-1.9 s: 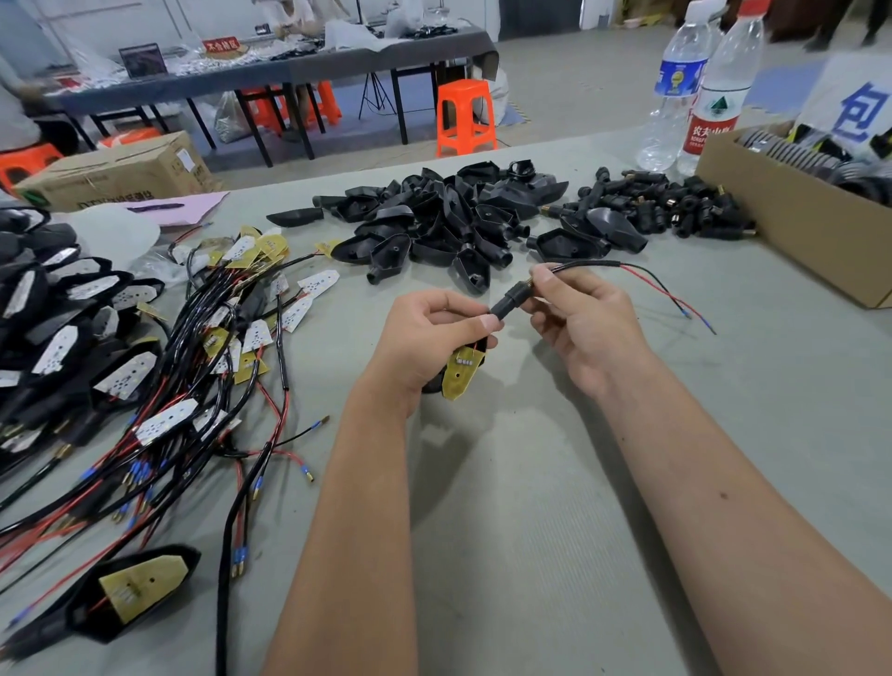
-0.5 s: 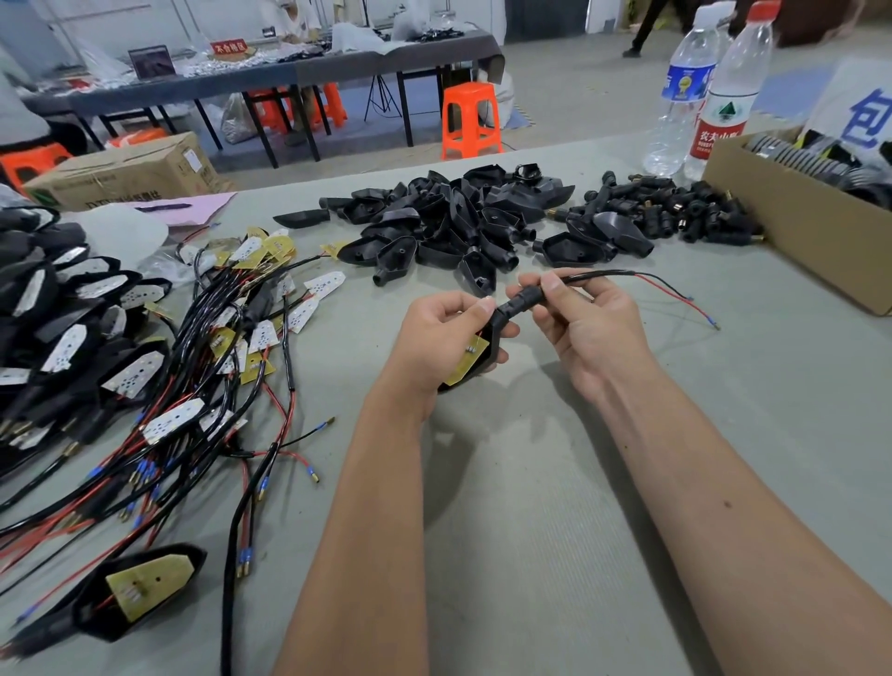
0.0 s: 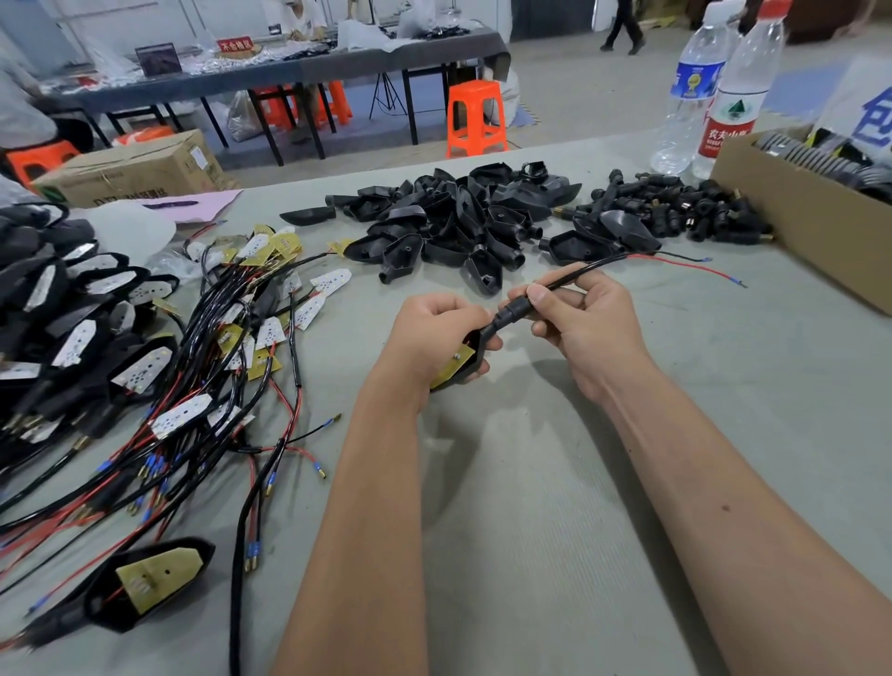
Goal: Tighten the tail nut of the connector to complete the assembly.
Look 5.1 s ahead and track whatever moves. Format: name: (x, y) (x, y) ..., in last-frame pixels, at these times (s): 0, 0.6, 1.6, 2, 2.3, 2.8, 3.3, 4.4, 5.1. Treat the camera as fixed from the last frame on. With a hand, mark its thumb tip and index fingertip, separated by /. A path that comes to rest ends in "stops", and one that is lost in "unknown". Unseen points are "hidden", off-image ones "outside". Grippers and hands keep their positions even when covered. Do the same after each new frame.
black mirror lamp assembly with cable and connector: (474, 344) (472, 350) (466, 317) (466, 313) (478, 319) (483, 333) (493, 312) (493, 306) (480, 299)
left hand: (482, 320)/(485, 332) (469, 327)/(478, 331) (492, 330)/(487, 323) (493, 324)/(487, 314) (507, 327)/(498, 316) (481, 351)/(468, 311) (477, 324)/(459, 327) (468, 310)/(453, 300) (445, 295)/(438, 309)
right hand: (530, 290)/(535, 286) (519, 295)/(524, 290) (531, 285)/(539, 286) (524, 288)/(536, 284) (522, 287)/(526, 294) (527, 283)/(522, 293) (547, 272)/(545, 285) (566, 265)/(546, 287) (552, 266)/(533, 282)

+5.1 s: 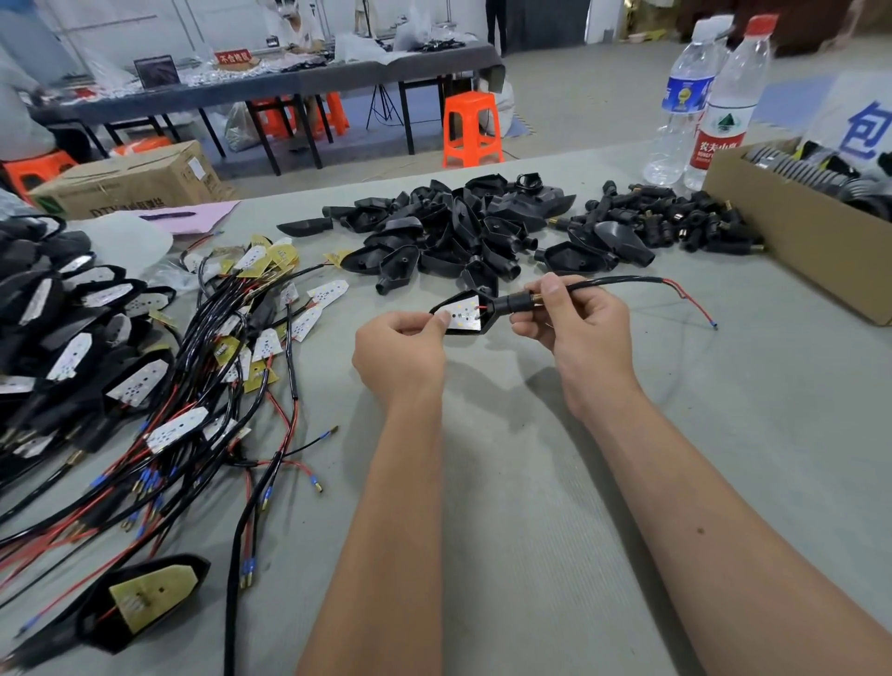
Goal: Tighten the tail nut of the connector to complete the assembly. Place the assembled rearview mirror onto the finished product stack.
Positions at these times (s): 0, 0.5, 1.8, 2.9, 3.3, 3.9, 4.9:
black mirror lamp assembly with cable and connector: (477, 311) (480, 313) (415, 320) (445, 320) (356, 249) (12, 357) (27, 354)
left hand: (442, 307)/(434, 320) (452, 318)/(444, 329) (390, 313)/(374, 309) (457, 317)/(431, 303) (358, 290)/(404, 327) (24, 418)/(26, 400) (233, 339)/(231, 332)
right hand: (547, 278)/(529, 293) (546, 280)/(531, 292) (517, 327)/(506, 340) (477, 342)/(491, 353) (367, 280)/(375, 314) (120, 344)/(138, 365) (276, 355)/(253, 361)

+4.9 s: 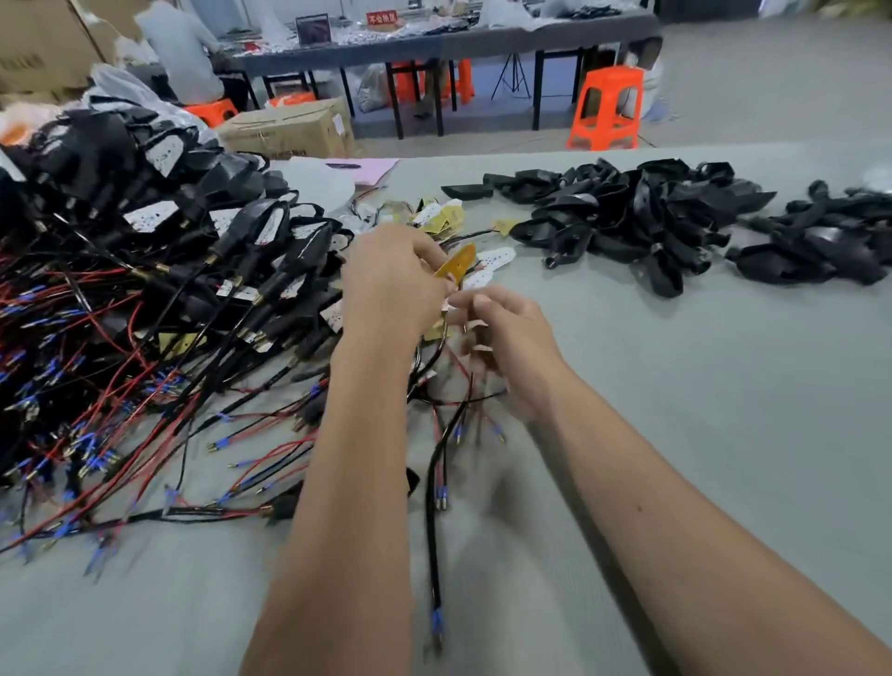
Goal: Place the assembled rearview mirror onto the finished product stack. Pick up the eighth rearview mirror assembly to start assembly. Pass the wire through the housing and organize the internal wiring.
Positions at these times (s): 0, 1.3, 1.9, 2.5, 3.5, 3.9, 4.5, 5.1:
black plastic mirror housing: (662, 272) (628, 370) (649, 321) (659, 318) (714, 318) (718, 291) (792, 319) (763, 310)
white LED board with black cable: (454, 265) (824, 344) outside outside outside outside outside (889, 292)
left hand: (446, 285)/(449, 278) (630, 342)/(644, 339) (618, 317)/(637, 315) (636, 319)/(650, 309) (690, 339)/(691, 318) (675, 322)/(669, 314) (649, 333)/(648, 332) (652, 308)/(637, 297)
right hand: (472, 307)/(451, 309) (877, 285)/(823, 316) (808, 295)/(793, 293) (766, 303)/(762, 307) (717, 322)/(735, 324) (739, 309)/(784, 267) (803, 293)/(770, 298) (780, 291)/(764, 299)

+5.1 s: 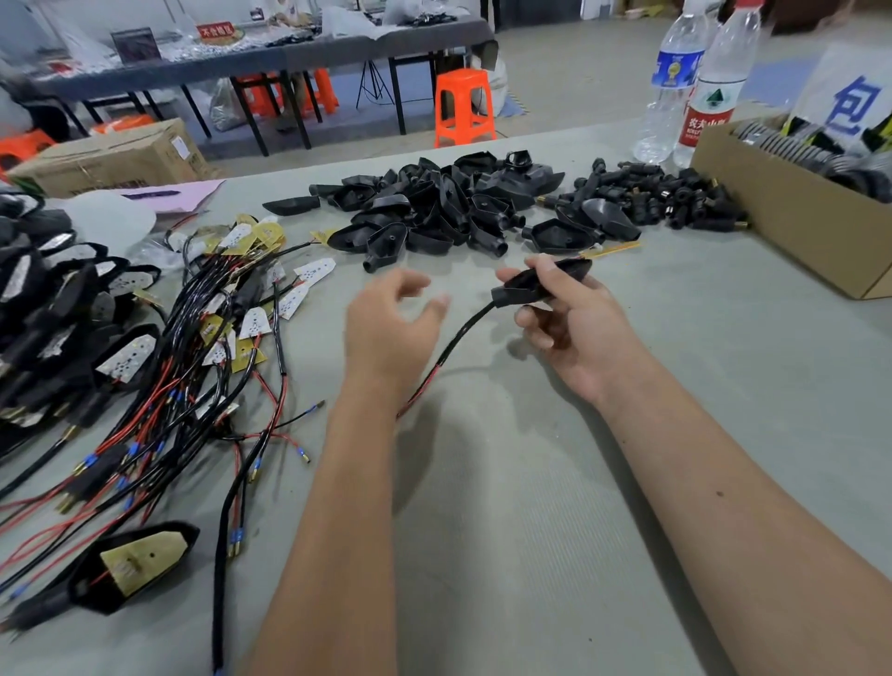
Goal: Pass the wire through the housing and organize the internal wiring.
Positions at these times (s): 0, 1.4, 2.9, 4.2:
black plastic mirror housing: (541, 282) (496, 312) (525, 298) (587, 333)
white LED board with black cable: (608, 251) (556, 289) (519, 303) (569, 368)
left hand: (440, 298)/(429, 289) (454, 340)/(455, 330) (495, 329)/(491, 309) (494, 269)/(504, 286)
right hand: (534, 263)/(528, 273) (555, 278)/(553, 290) (528, 287)/(551, 275) (557, 322)/(609, 335)

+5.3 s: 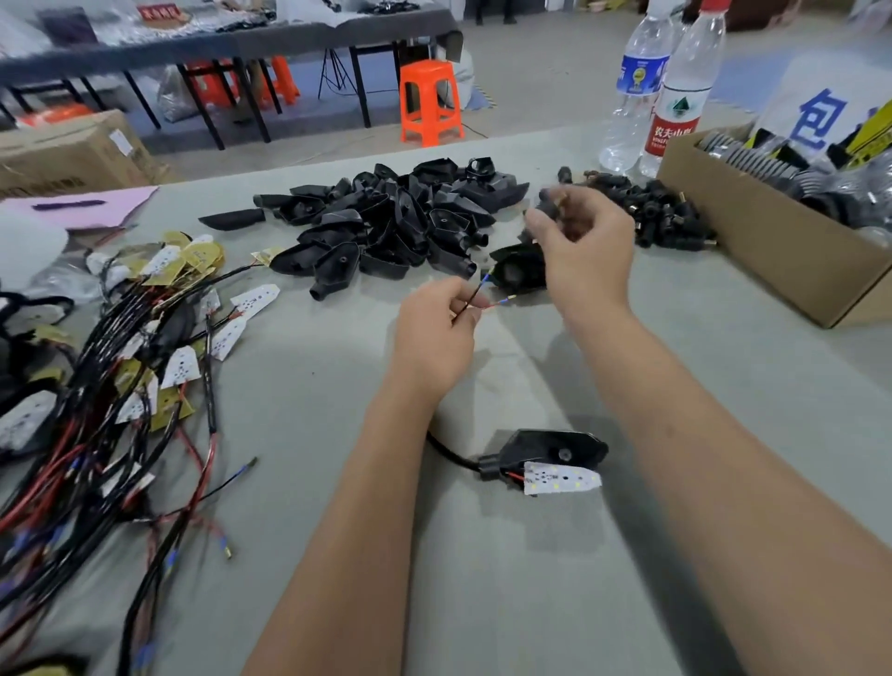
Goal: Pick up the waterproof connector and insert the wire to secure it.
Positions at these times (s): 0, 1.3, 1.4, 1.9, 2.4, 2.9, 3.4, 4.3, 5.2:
black plastic mirror housing: (549, 454) (525, 617) (528, 616) (538, 650) (545, 659) outside outside outside outside
white LED board with black cable: (560, 479) (551, 567) (547, 568) (548, 590) (548, 588) (610, 608) (603, 605) (605, 609) (610, 614)
black waterproof connector with brass tip: (548, 210) (493, 319) (499, 317) (490, 317) (472, 326) (509, 313) stops
left hand: (469, 311)/(485, 307) (441, 346)/(441, 332) (443, 356)/(443, 332) (441, 344)/(446, 333) (439, 327)/(445, 301) (452, 352)/(450, 365) (440, 346)/(437, 360) (441, 343)/(439, 357) (452, 350)/(454, 362)
right hand: (531, 220)/(543, 202) (480, 321)/(492, 306) (489, 314)/(500, 307) (485, 316)/(488, 302) (496, 303)/(467, 312) (535, 295)/(500, 299) (533, 295)/(500, 297) (536, 292)/(501, 300) (531, 291)/(499, 306)

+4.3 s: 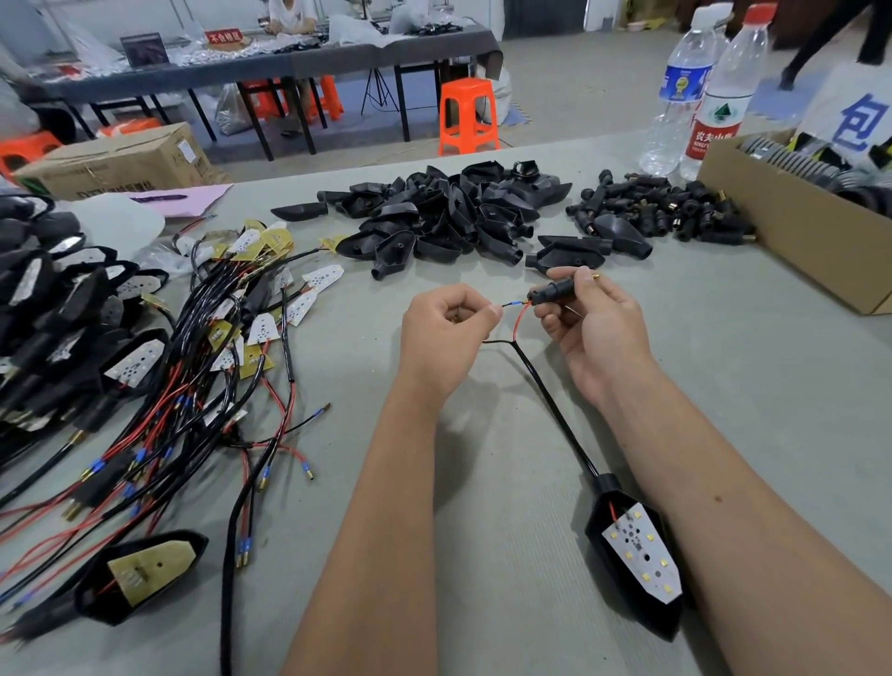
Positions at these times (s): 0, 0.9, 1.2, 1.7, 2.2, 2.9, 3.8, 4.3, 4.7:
black plastic mirror housing: (634, 560) (633, 564) (631, 566) (627, 564) (627, 561) (615, 517) (458, 501) stops
white LED board with black cable: (641, 552) (645, 557) (639, 568) (626, 547) (626, 548) (614, 511) (456, 504) (453, 503) (455, 511)
black waterproof connector with brass tip: (555, 290) (554, 291) (564, 294) (568, 286) (562, 284) (556, 285) (555, 300) (548, 311) (548, 315)
left hand: (494, 311)/(492, 323) (503, 318)/(506, 328) (525, 320)/(525, 332) (509, 310)/(508, 312) (513, 310)/(518, 298) (513, 319)/(509, 312) (508, 335)/(519, 328) (503, 338)/(505, 327) (512, 350)/(520, 334)
right hand: (582, 270)/(549, 276) (577, 269)/(548, 281) (585, 270)/(561, 283) (596, 267)/(566, 275) (584, 265)/(561, 275) (578, 265)/(560, 265) (609, 253)/(581, 256) (614, 269)/(589, 290) (610, 252)/(594, 282)

